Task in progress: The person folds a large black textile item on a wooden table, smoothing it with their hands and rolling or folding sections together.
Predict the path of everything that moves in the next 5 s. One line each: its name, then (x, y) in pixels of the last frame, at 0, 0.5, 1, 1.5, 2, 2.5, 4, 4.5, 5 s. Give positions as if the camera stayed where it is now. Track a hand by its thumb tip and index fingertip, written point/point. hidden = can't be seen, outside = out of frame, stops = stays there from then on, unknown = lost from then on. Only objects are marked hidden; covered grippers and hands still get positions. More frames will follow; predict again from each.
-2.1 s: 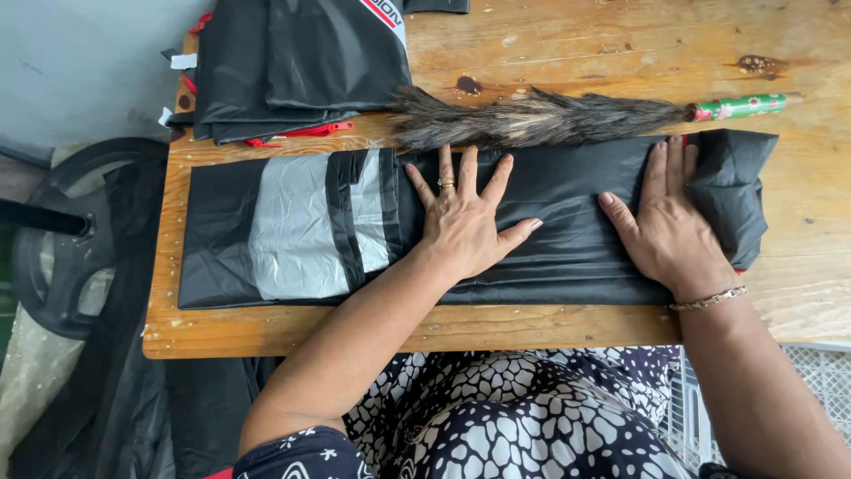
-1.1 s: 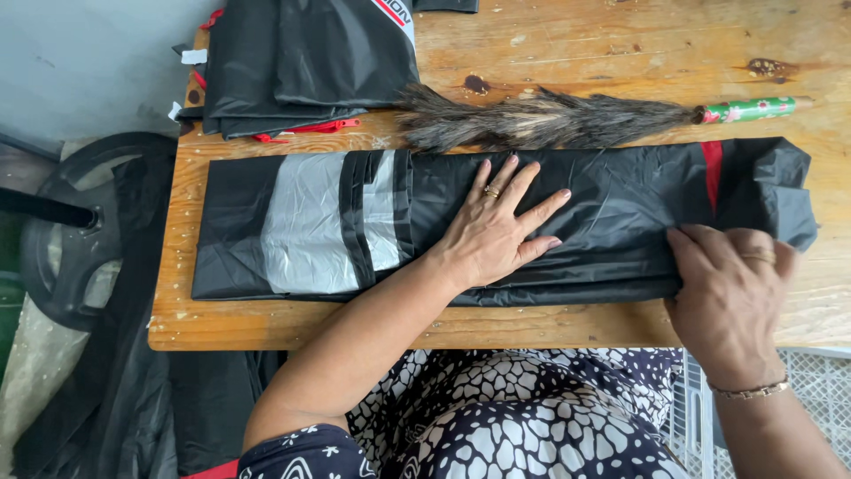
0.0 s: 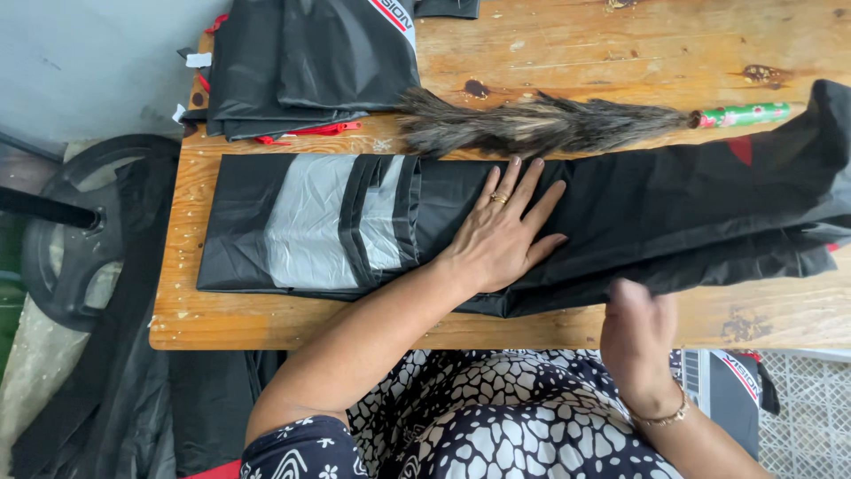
black raincoat with silver and red panels: (532, 229) (548, 220) (559, 220) (559, 225) (496, 218) (458, 216) (464, 192) (455, 191) (475, 191)
left hand: (563, 239)/(564, 184) (600, 272)/(621, 224) (522, 290)/(500, 193) (450, 243)/(438, 185) (400, 213)/(400, 179) (309, 184)/(322, 178) (341, 166)/(322, 135) (353, 158)/(326, 129) (514, 199)/(512, 140)
right hand: (630, 320)/(634, 321) (619, 236)/(655, 207) (665, 226)/(708, 193) (697, 229)/(744, 201) (596, 255)/(605, 252) (579, 262)/(575, 216) (488, 202)/(502, 122) (453, 230)/(437, 155) (473, 267)/(478, 216)

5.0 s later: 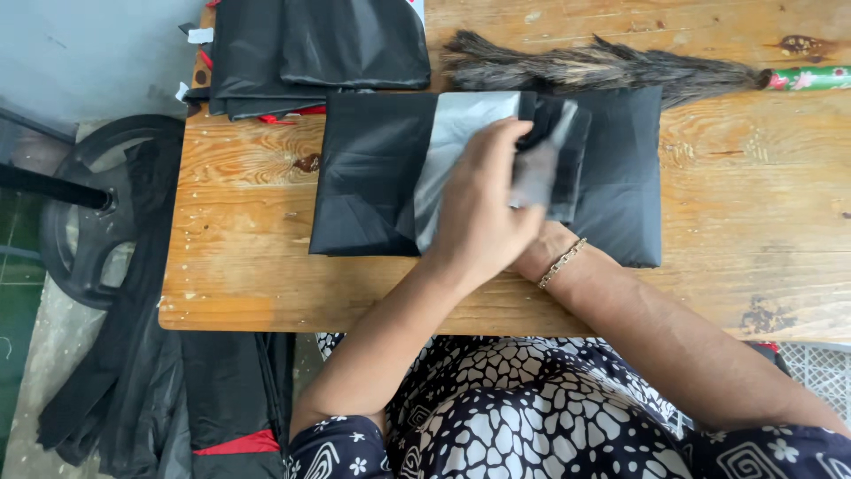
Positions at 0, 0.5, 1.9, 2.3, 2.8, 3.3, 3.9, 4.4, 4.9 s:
black raincoat with silver and red panels: (488, 176) (509, 176) (494, 178) (474, 209) (486, 192) (486, 195) (487, 215) (493, 212) (495, 213)
left hand: (529, 185)/(529, 121) (551, 169)/(514, 95) (536, 182)/(514, 109) (528, 224)/(509, 152) (544, 180)/(523, 125) (540, 173)/(522, 127) (560, 160)/(511, 124) (552, 138)/(510, 134) (553, 151)/(513, 138)
right hand: (484, 255)/(490, 201) (486, 275)/(531, 279) (656, 150)/(706, 103) (586, 224)/(628, 160) (539, 190)/(560, 121) (527, 203)/(558, 136) (576, 200)/(565, 176) (539, 212)/(574, 223) (575, 172)/(606, 120)

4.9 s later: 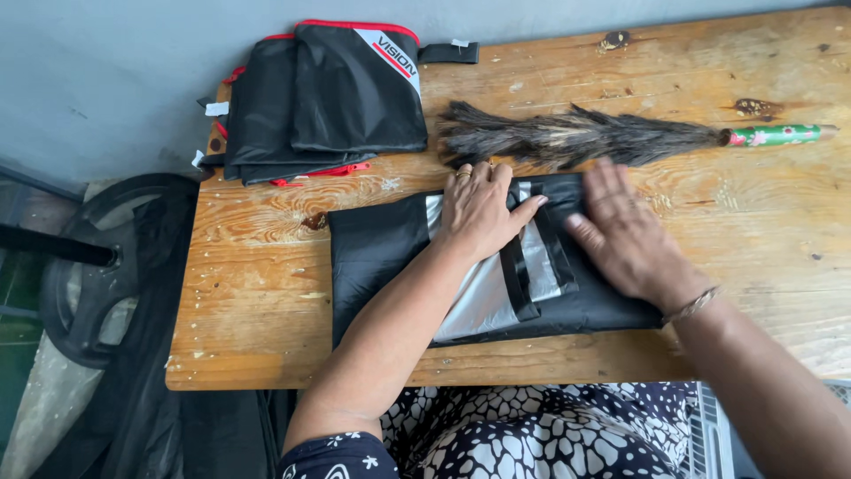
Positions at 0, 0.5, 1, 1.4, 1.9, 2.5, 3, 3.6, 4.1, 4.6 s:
black raincoat with silver and red panels: (492, 259) (493, 260) (493, 257) (495, 258) (495, 253) (492, 257) (495, 255) (507, 250) stops
left hand: (542, 202)/(504, 190) (541, 197)/(507, 189) (540, 191)/(504, 186) (541, 189)/(505, 185) (520, 150)/(506, 161) (501, 260)/(464, 209) (540, 252)/(526, 202) (566, 236)/(558, 190) (572, 241)/(551, 200) (564, 230)/(553, 183)
right hand: (563, 220)/(587, 172) (565, 236)/(576, 181) (515, 329)/(555, 328) (485, 353)/(502, 347) (544, 255)/(572, 263) (543, 257)/(575, 269) (580, 248)/(592, 241) (615, 272)/(673, 245) (624, 300)/(658, 236) (605, 331)/(627, 239)

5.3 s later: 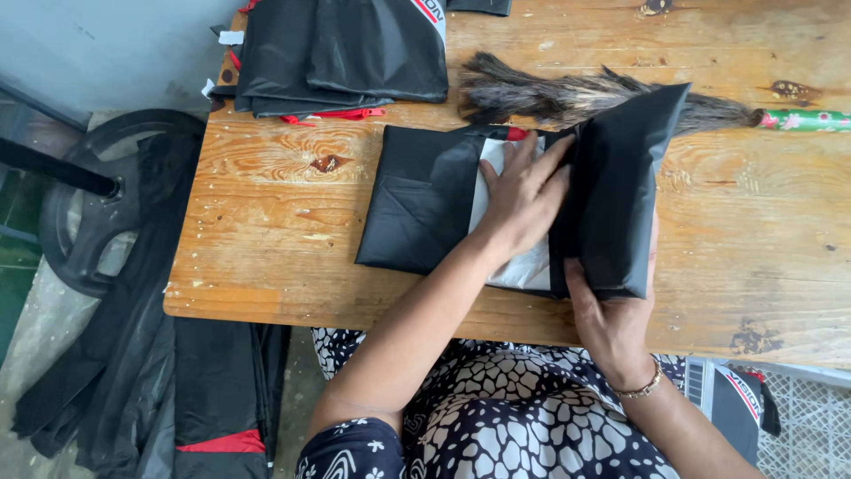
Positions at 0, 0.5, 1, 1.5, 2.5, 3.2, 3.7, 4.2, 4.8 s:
black raincoat with silver and red panels: (521, 206) (520, 194) (507, 193) (506, 197) (542, 223) (543, 223) (537, 218) stops
left hand: (571, 169)/(574, 137) (569, 175)/(582, 149) (532, 171)/(509, 168) (537, 208)/(509, 213) (516, 285)/(483, 225) (503, 293)/(464, 259) (482, 244)/(456, 250) (495, 233)/(444, 195) (492, 223)/(463, 212)
right hand: (582, 253)/(613, 212) (563, 288)/(571, 205) (542, 308)/(554, 205) (586, 224)/(633, 142) (618, 296)/(621, 269) (615, 301)/(618, 281) (615, 241)/(638, 279) (624, 238)/(642, 272) (605, 235)/(625, 263)

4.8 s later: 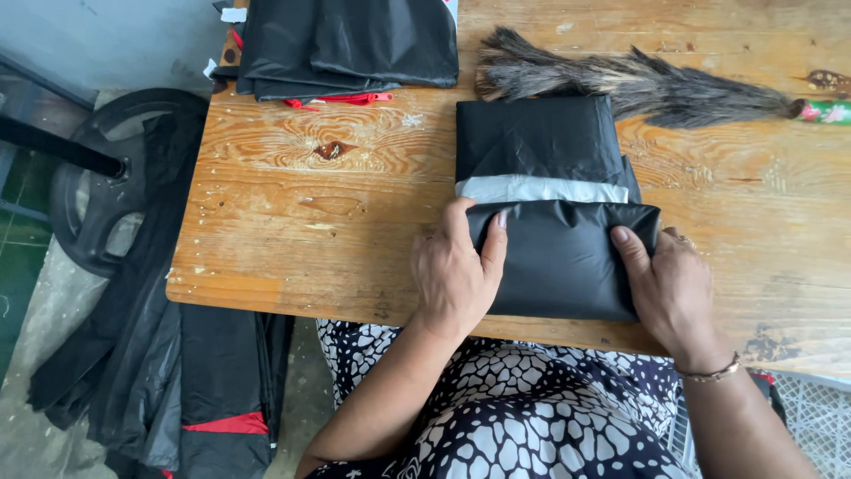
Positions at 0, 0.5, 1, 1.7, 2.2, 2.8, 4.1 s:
black raincoat with silver and red panels: (551, 210) (549, 207) (548, 206) (550, 206) (550, 207) (550, 228) (567, 259)
left hand: (502, 217)/(472, 205) (498, 212)/(468, 211) (503, 207)/(473, 214) (582, 255)/(566, 216) (574, 256)/(563, 224) (571, 258)/(561, 220) (520, 264)/(491, 218)
right hand: (621, 231)/(640, 260) (613, 229)/(595, 192) (608, 229)/(592, 197) (604, 208)/(610, 193) (527, 121)/(553, 92) (579, 194)/(603, 182) (534, 310)/(576, 283)

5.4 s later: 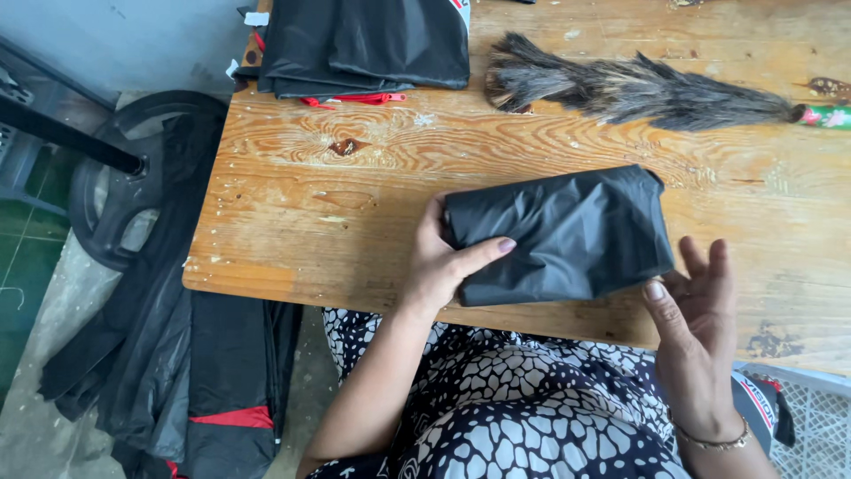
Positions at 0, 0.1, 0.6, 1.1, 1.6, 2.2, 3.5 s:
black raincoat with silver and red panels: (558, 237) (550, 241) (594, 210) (569, 228) (578, 238) (604, 215) (585, 224)
left hand: (508, 244)/(473, 199) (494, 243)/(461, 205) (536, 281)/(464, 222) (545, 292)/(519, 190) (588, 298)/(557, 213) (572, 285)/(468, 134) (514, 172)/(509, 150)
right hand: (655, 294)/(715, 240) (649, 295)/(695, 242) (565, 268)/(602, 210) (591, 314)/(651, 175) (618, 262)/(630, 269) (630, 232)/(686, 233) (616, 235)/(634, 191)

